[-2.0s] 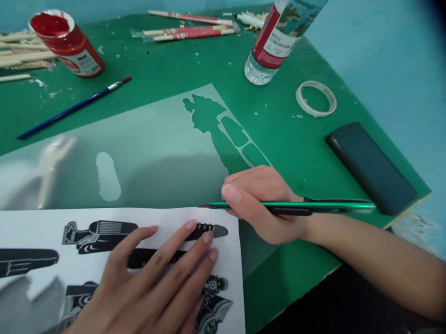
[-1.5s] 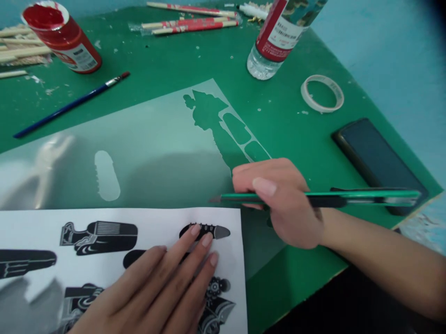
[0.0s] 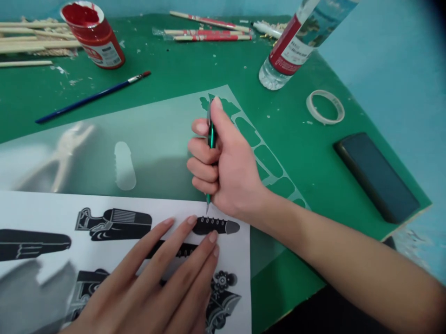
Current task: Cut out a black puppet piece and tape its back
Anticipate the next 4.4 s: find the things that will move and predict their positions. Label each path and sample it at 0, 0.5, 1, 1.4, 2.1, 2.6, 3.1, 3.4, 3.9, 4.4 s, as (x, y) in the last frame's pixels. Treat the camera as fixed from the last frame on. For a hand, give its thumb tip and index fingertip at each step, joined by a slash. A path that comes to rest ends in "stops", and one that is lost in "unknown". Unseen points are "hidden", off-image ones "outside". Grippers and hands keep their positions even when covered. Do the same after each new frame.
left hand: (198, 292)/(219, 256) (196, 304)/(213, 267) (193, 316)/(210, 274) (194, 309)/(215, 267) (193, 323)/(212, 271) (198, 300)/(215, 256) (194, 306)/(212, 264) stops
right hand: (203, 77)/(206, 134) (204, 82)/(215, 152) (207, 83)/(215, 153) (210, 87)/(217, 152) (200, 93)/(223, 154) (207, 94)/(218, 154) (210, 84)/(215, 155) (209, 85)/(215, 153) (211, 89)/(219, 153) (207, 87)/(220, 155)

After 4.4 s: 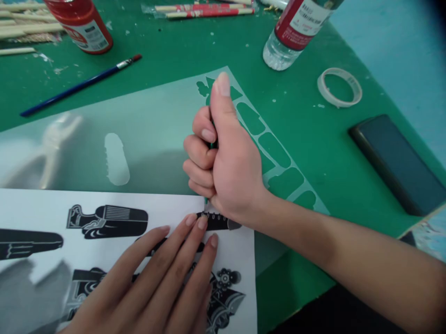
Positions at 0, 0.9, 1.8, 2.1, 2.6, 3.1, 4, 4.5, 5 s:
green craft knife: (213, 147) (213, 146) (210, 147) (210, 147) (210, 145) (235, 148) (227, 149) stops
left hand: (195, 305)/(211, 259) (196, 305)/(212, 258) (195, 305)/(213, 259) (195, 308)/(211, 260) (194, 301)/(212, 259) (196, 308)/(209, 255) (199, 313)/(212, 259) stops
right hand: (197, 54)/(217, 142) (205, 56)/(219, 141) (191, 61)/(220, 142) (188, 61)/(219, 143) (177, 48)/(212, 140) (243, 57)/(239, 141) (222, 84)/(236, 146) (226, 62)/(235, 147) (226, 62)/(232, 145)

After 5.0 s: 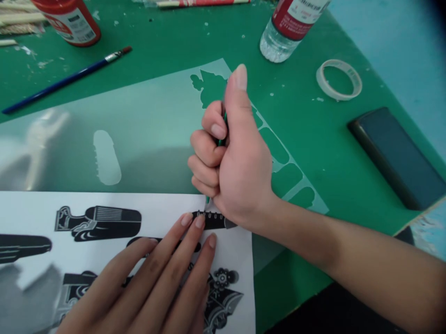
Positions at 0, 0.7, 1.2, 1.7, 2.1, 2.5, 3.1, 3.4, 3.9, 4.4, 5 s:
right hand: (217, 47)/(227, 140) (211, 44)/(230, 142) (224, 44)/(232, 140) (238, 73)/(228, 134) (216, 68)/(231, 140) (220, 62)/(227, 138) (214, 76)/(229, 138) (218, 75)/(229, 138) (233, 60)/(232, 133) (231, 63)/(238, 141) (225, 61)/(237, 141)

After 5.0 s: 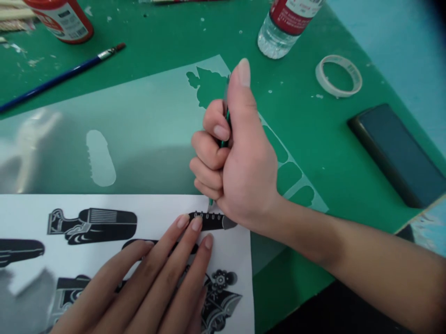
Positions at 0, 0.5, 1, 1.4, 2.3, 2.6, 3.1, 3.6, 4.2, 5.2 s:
green craft knife: (223, 144) (221, 143) (226, 140) (224, 143) (223, 143) (221, 144) (222, 143) (229, 138) (245, 144) (236, 146)
left hand: (195, 311)/(205, 254) (192, 308)/(205, 255) (192, 309)/(204, 256) (192, 304)/(205, 253) (193, 302)/(207, 253) (193, 306)/(205, 255) (194, 306)/(206, 253) (196, 290)/(210, 247) (192, 304)/(206, 257) (193, 307)/(203, 259)
right hand: (220, 54)/(233, 140) (210, 54)/(232, 139) (214, 55)/(233, 137) (222, 46)/(233, 137) (207, 49)/(229, 137) (210, 46)/(231, 136) (198, 47)/(229, 137) (237, 31)/(240, 129) (254, 44)/(250, 139) (238, 62)/(243, 145)

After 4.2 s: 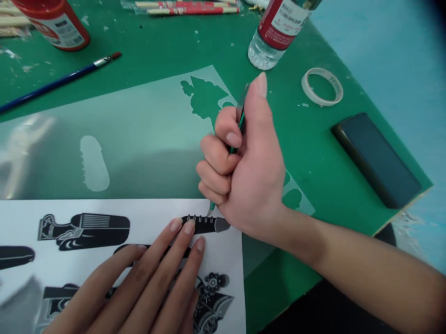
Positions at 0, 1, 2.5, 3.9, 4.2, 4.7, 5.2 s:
green craft knife: (233, 150) (225, 153) stops
right hand: (237, 63)/(238, 146) (224, 78)/(231, 151) (233, 63)/(230, 150) (229, 67)/(230, 146) (230, 67)/(229, 145) (229, 62)/(233, 151) (212, 78)/(233, 149)

